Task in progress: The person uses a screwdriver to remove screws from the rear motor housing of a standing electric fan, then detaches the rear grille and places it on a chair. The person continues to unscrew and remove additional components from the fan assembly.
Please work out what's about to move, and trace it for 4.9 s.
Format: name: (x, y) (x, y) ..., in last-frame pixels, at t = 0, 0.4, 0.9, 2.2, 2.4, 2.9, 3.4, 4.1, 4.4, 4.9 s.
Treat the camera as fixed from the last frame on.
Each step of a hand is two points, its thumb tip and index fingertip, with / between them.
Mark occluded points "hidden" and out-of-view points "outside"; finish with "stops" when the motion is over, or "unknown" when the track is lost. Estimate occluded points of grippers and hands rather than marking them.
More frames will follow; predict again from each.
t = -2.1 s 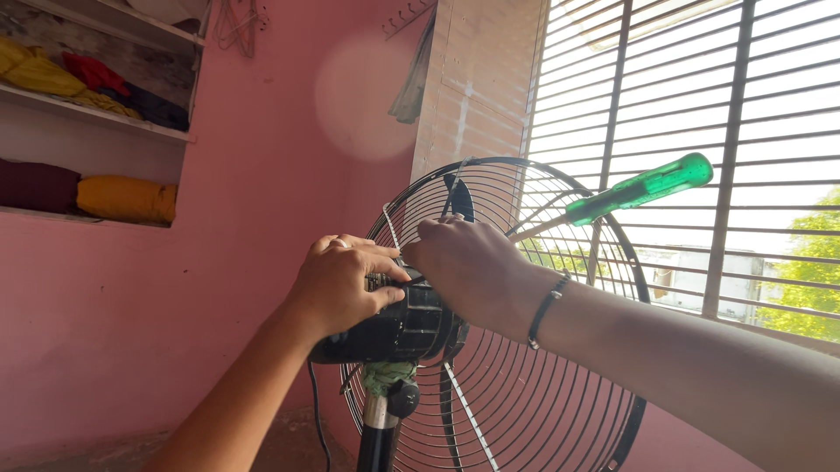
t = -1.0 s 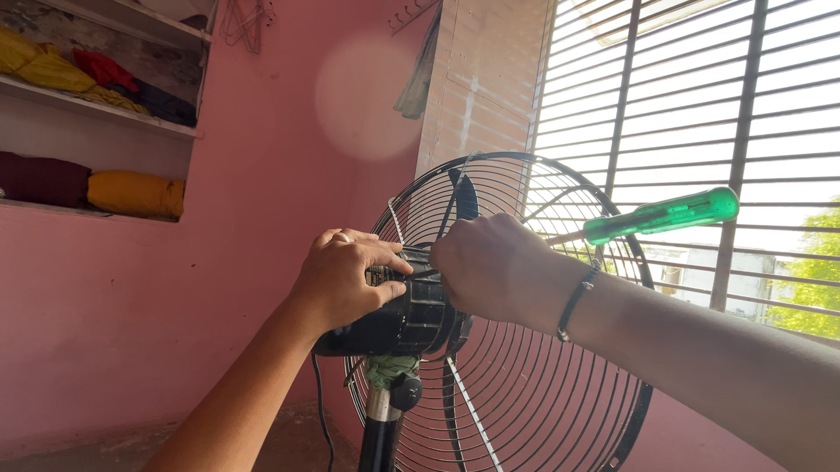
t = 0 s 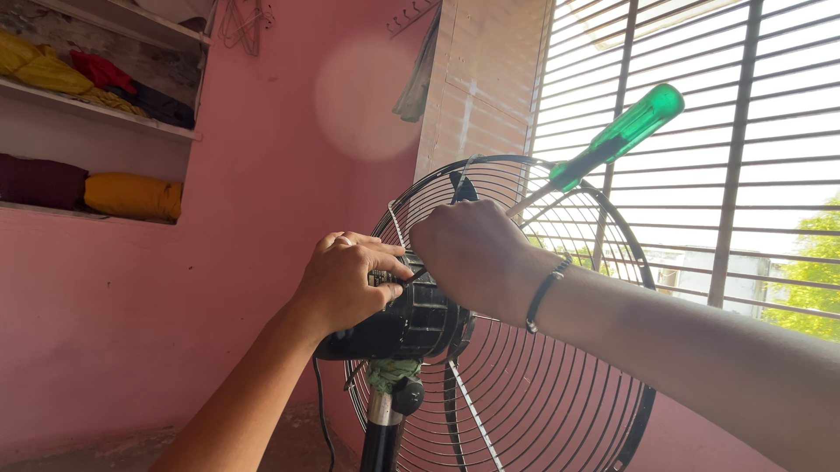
green-handled screwdriver: (541, 193) (557, 208) (549, 203) (601, 204) (444, 238) (392, 245) (408, 238) (405, 236) (407, 244) (400, 238)
left hand: (396, 291)/(407, 276) (400, 289)/(407, 278) (400, 288)/(406, 279) (394, 293)/(400, 290) (396, 286)/(396, 291) (392, 291)/(396, 265) (406, 269)/(391, 258) (407, 283)/(400, 271) (400, 286)/(396, 281) (394, 280)/(409, 259)
right hand: (446, 267)/(441, 260) (449, 277)/(434, 268) (446, 273)/(441, 267) (476, 257)/(434, 235) (461, 253)/(453, 232) (411, 270)/(407, 252) (420, 257)/(420, 248) (415, 270)/(419, 252) (416, 265)/(419, 254) (419, 274)/(421, 255)

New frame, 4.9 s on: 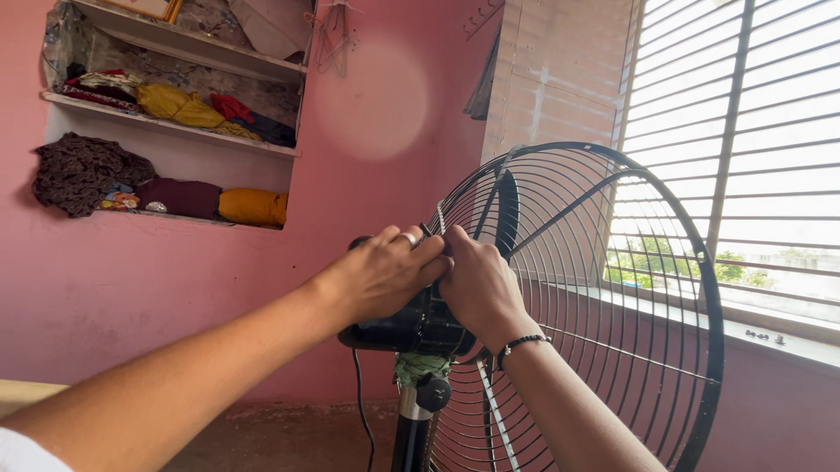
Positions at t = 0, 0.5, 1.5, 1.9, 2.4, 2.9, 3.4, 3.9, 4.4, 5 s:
green-handled screwdriver: (428, 232) (430, 236) (433, 244) (433, 243) (433, 241) (433, 239) (439, 246) (436, 241) stops
left hand: (424, 272)/(440, 253) (432, 288)/(421, 257) (429, 276)/(428, 269) (431, 288)/(428, 265) (430, 274)/(435, 260) (430, 269)/(409, 280) (415, 271)/(425, 266) (433, 274)/(426, 268) (421, 272)/(440, 258) (422, 275)/(431, 266)

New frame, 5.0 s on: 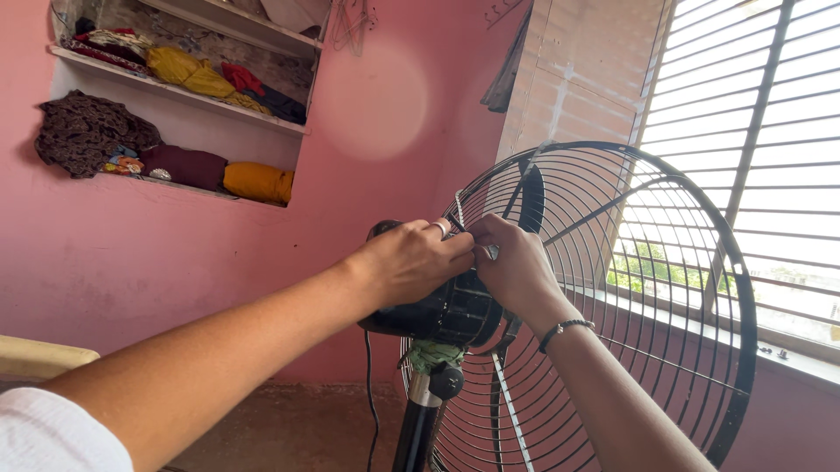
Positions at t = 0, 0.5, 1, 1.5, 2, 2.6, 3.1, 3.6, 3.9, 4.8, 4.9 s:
green-handled screwdriver: (458, 226) (462, 229) (464, 233) (460, 231) (462, 232) (466, 234) (436, 244) outside outside outside outside
small dark screw: hidden hidden hidden hidden hidden hidden hidden (281, 377) outside hidden hidden
left hand: (445, 263)/(455, 255) (457, 260)/(432, 262) (442, 258)/(440, 261) (449, 260)/(437, 259) (439, 265)/(446, 265) (441, 260)/(434, 251) (373, 291)/(382, 283) (280, 378)/(276, 345) outside/(276, 458) outside outside
right hand: (477, 251)/(472, 234) (473, 248)/(472, 232) (474, 251)/(474, 237) (474, 253)/(473, 236) (472, 251)/(473, 236) (472, 251)/(476, 234) (434, 255)/(442, 239) (299, 375)/(306, 376) outside outside outside

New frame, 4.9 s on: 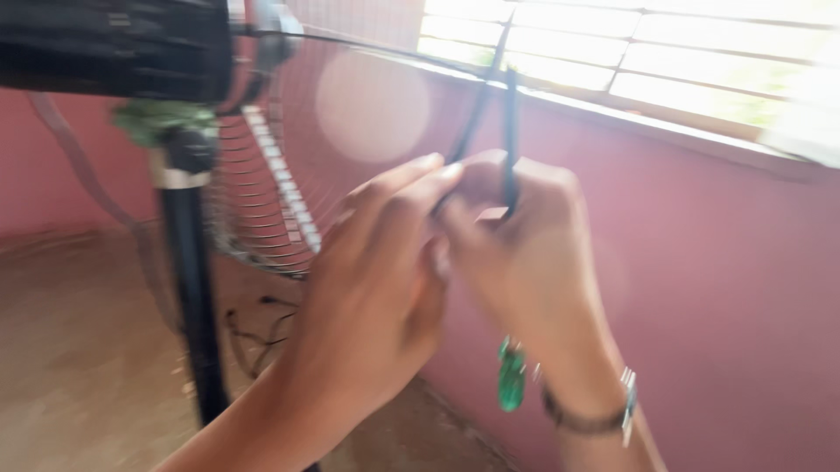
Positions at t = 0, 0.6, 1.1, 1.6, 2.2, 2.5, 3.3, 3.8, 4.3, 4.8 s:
green-handled screwdriver: (512, 249) (673, 51) (585, 1) (691, 13) outside outside (596, 120) (607, 115) outside outside
small dark screw: hidden hidden outside outside outside outside (583, 98) (565, 80) stops
left hand: (429, 251)/(441, 176) (566, 138)/(582, 25) (537, 77)/outside outside outside outside (568, 129)/(553, 108) (559, 117)/(542, 95) outside outside
right hand: (450, 196)/(437, 190) (633, 56)/(641, 56) (552, 9)/(559, 10) outside outside outside (581, 122)/(580, 128) (595, 107)/(597, 115) outside outside

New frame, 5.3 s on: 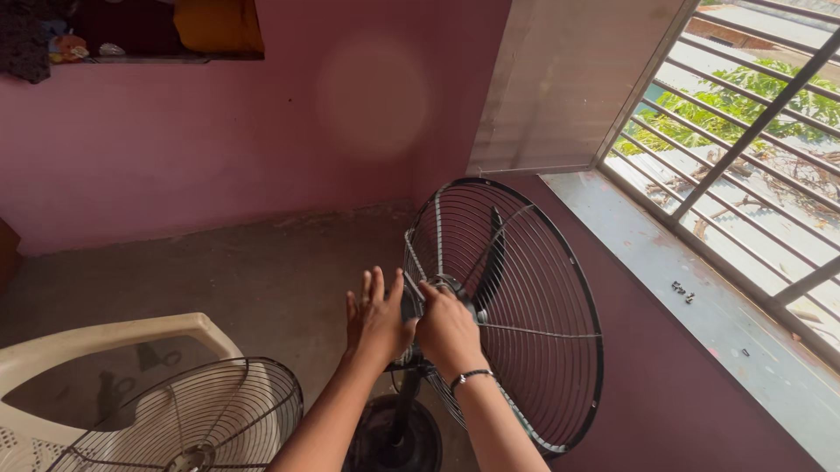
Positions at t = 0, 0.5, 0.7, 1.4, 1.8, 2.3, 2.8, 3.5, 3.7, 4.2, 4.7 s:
green-handled screwdriver: (420, 296) (458, 370) (459, 369) (458, 357) (470, 361) (455, 355) (460, 360) (440, 345) (458, 391) (412, 385) (417, 350)
black standing fan: (459, 312) (451, 308) (447, 311) (448, 311) (452, 309) (444, 315) (453, 316) (471, 319) (466, 323) (464, 342) (468, 327)
left hand: (418, 321)/(395, 268) (398, 341)/(397, 290) (396, 344)/(396, 293) (398, 331)/(399, 296) (407, 309)/(411, 266) (424, 316)/(436, 275) (426, 321)/(444, 283) (460, 337)/(480, 307) (455, 339)/(476, 307) (426, 328)/(453, 311) (431, 314)/(464, 302)
right hand: (424, 313)/(421, 277) (414, 329)/(406, 295) (411, 313)/(406, 302) (410, 315)/(407, 309) (430, 325)/(434, 287) (430, 322)/(447, 289) (436, 327)/(455, 303) (467, 338)/(491, 323) (459, 340)/(485, 326) (434, 348)/(465, 338) (439, 328)/(476, 315)

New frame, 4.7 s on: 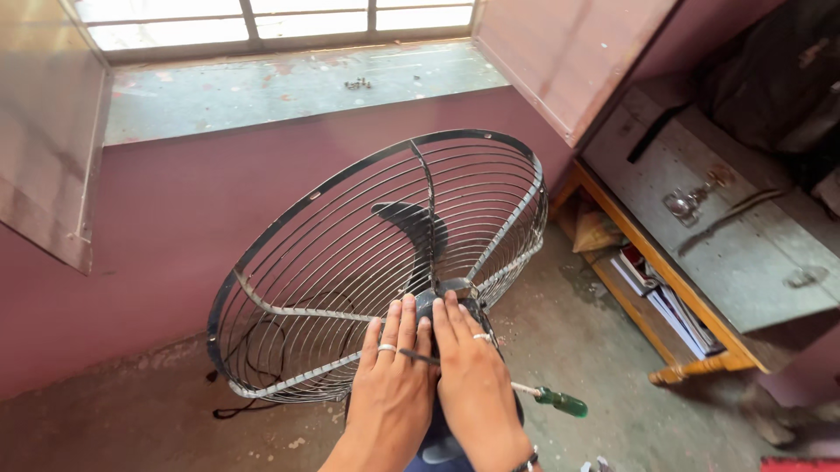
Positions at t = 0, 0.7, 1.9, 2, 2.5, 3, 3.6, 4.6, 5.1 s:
green-handled screwdriver: (499, 382) (513, 387) outside outside outside (350, 463) (355, 442) (321, 430) (333, 431)
black standing fan: (436, 317) (451, 326) (451, 363) stops
left hand: (434, 365)/(419, 316) (449, 371)/(436, 324) outside outside outside outside/(343, 452) outside/(349, 437) (276, 462)/(321, 427) (377, 418)/(380, 429)
right hand: (450, 354)/(442, 300) (466, 356)/(457, 304) (365, 450)/(379, 426) (364, 470)/(379, 445) (408, 453)/(405, 437) (424, 417)/(421, 406) (423, 409)/(421, 400) (414, 422)/(497, 369) unknown

